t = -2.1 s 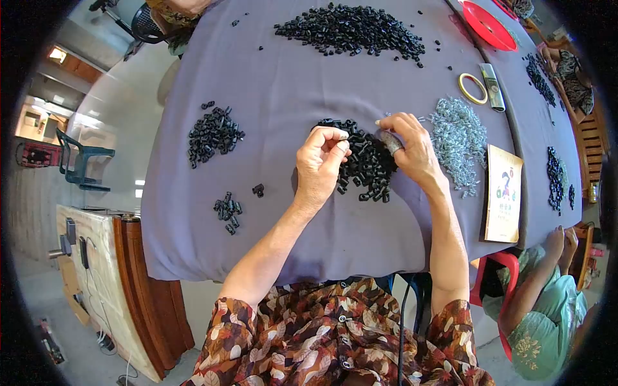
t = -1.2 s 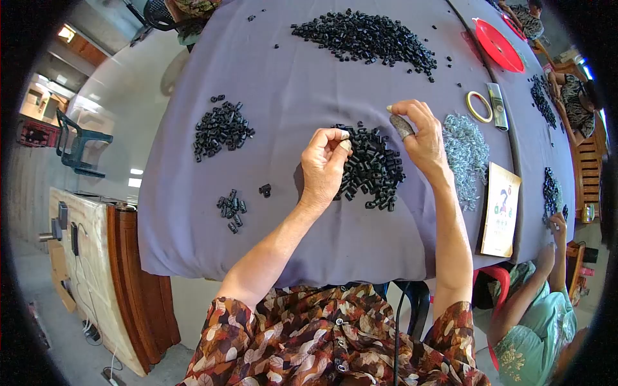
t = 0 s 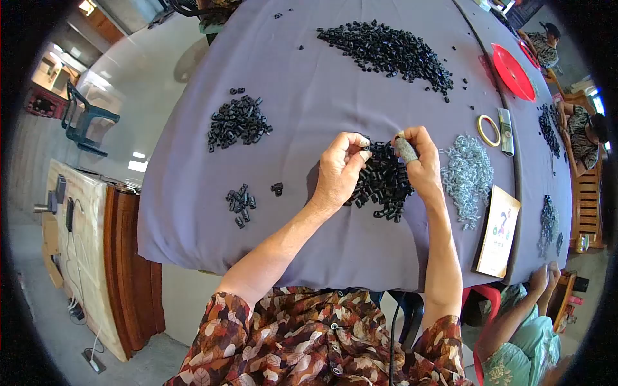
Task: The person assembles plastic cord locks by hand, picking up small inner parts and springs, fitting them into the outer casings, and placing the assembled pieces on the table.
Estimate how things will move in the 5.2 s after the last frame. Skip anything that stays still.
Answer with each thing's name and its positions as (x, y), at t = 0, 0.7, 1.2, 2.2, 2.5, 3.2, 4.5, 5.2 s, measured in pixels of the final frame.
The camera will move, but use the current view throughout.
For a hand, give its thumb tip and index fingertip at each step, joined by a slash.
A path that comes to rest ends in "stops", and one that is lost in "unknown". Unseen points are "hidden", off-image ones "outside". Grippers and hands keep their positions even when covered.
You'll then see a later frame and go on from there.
black plastic cord lock: (367, 149) (373, 147) (376, 149) (378, 157) (377, 157) (372, 152) stops
left hand: (366, 152)/(366, 145) (367, 147)/(371, 143) (371, 151)/(375, 146) (372, 161)/(376, 159) (372, 160)/(374, 159) (368, 153)/(370, 146) (369, 153)/(368, 145) (368, 152)/(374, 148)
right hand: (401, 144)/(400, 137) (384, 152)/(380, 146) (384, 151)/(382, 146) (382, 156)/(386, 162) (379, 156)/(386, 162) (367, 161)/(373, 154) (368, 161)/(369, 154) (376, 156)/(385, 161)

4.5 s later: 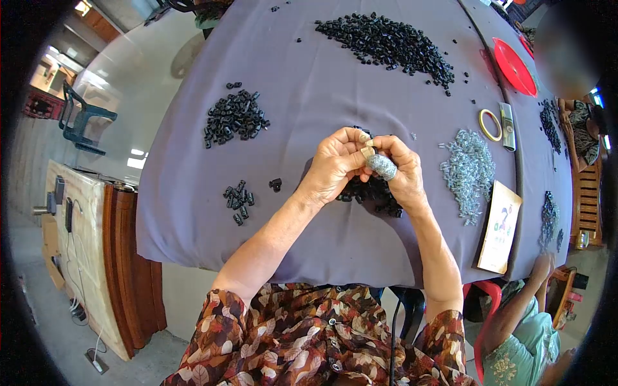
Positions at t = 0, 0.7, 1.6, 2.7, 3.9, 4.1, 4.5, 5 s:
black plastic cord lock: (374, 149) (375, 145) hidden hidden (376, 147) (374, 145) (369, 140) (360, 136)
left hand: (369, 148)/(368, 140) (369, 146)/(374, 143) (373, 156)/(375, 156) (373, 157)/(368, 140) (372, 150)/(370, 142) (374, 155)/(373, 144) (361, 142)/(365, 136) (353, 132)/(358, 133)
right hand: (369, 156)/(370, 148) (376, 150)/(385, 156) (375, 156)/(388, 161) (368, 169)/(372, 156) (370, 163)/(382, 154) (369, 164)/(379, 155) (392, 149)/(394, 132) (425, 145)/(421, 135)

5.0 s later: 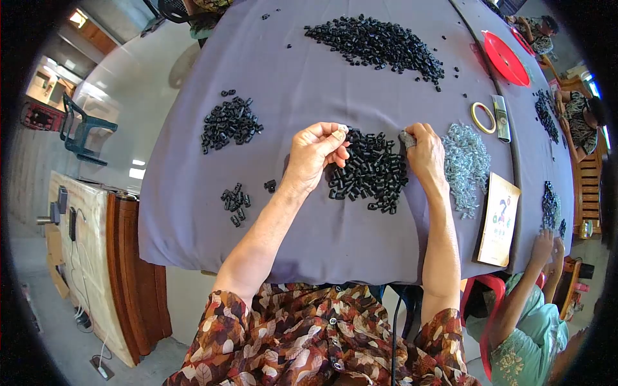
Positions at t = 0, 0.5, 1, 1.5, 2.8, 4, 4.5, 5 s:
black plastic cord lock: (347, 134) (326, 141) (290, 178) (286, 172) stops
left hand: (341, 131)/(346, 131) (324, 133)/(325, 131) (284, 170)/(289, 168) (352, 141)/(356, 136) (372, 134)/(368, 135) (372, 135)/(368, 138) (354, 118)/(354, 125) (335, 111)/(340, 115)
right hand: (415, 141)/(411, 131) (417, 137)/(415, 128) (417, 136)/(414, 126) (406, 134)/(402, 127) (382, 139)/(385, 130) (389, 147)/(383, 132) (396, 133)/(394, 130) (410, 128)/(406, 136)

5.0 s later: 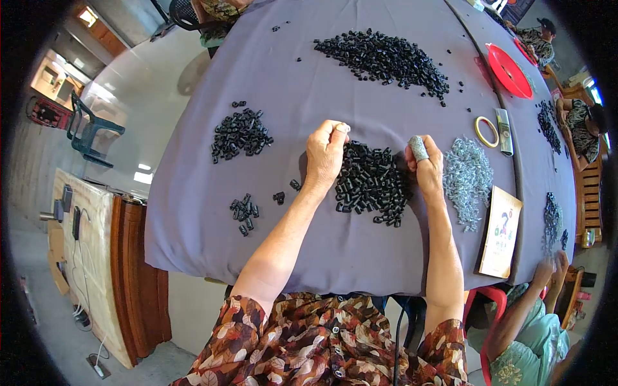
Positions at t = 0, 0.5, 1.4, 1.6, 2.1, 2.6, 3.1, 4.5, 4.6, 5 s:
left hand: (344, 126)/(348, 131) (347, 128)/(350, 132) (382, 157)/(385, 153) (379, 154)/(379, 152) (376, 149)/(375, 149) (375, 144)/(373, 147) (367, 137)/(369, 141) (379, 163)/(381, 158) (381, 163)/(383, 159) (357, 137)/(356, 133)
right hand: (416, 144)/(411, 151) (411, 142)/(408, 152) (393, 152)/(393, 160) (392, 152)/(391, 161) (390, 157)/(388, 158) (392, 156)/(391, 148) (406, 145)/(405, 145) (410, 147)/(407, 140) stops

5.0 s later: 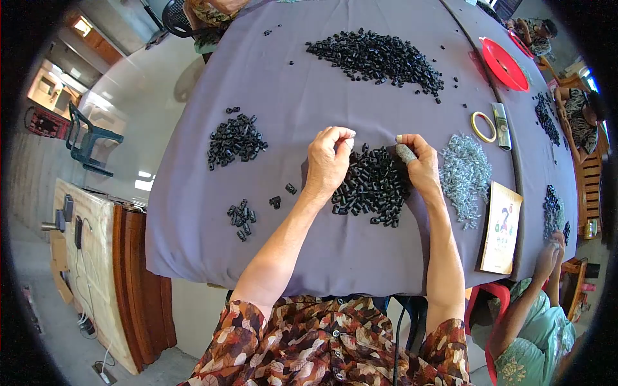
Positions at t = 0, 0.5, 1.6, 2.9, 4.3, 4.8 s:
left hand: (350, 139)/(350, 135) (351, 146)/(352, 141) (341, 145)/(342, 144) (262, 224)/(266, 220) (255, 219)/(253, 211) (306, 180)/(305, 173)
right hand: (403, 149)/(399, 140) (406, 149)/(399, 142) (419, 148)/(416, 138) (409, 142)/(408, 140) (410, 144)/(408, 141) (411, 147)/(406, 143)

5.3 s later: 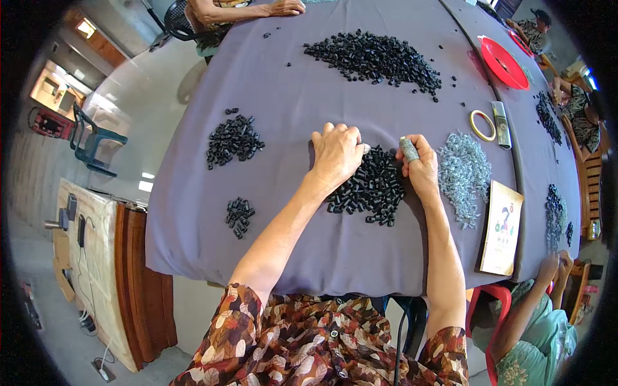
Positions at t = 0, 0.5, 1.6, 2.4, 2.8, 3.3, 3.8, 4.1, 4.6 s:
black plastic cord lock casing: hidden hidden hidden hidden (359, 132) (367, 140) (368, 144) stops
left hand: (364, 148)/(355, 146) (363, 149)/(360, 147) (350, 130)/(350, 129) (350, 143)/(361, 141) (353, 132)/(358, 128) (359, 136)/(362, 131) (364, 139)/(364, 138) (365, 141)/(366, 141) (365, 145)/(368, 139)
right hand: (404, 142)/(401, 146) (403, 143)/(400, 145) (403, 143)/(401, 146) (401, 143)/(399, 147) (396, 142)/(396, 141) (376, 152)/(378, 148) (381, 157)/(380, 151) stops

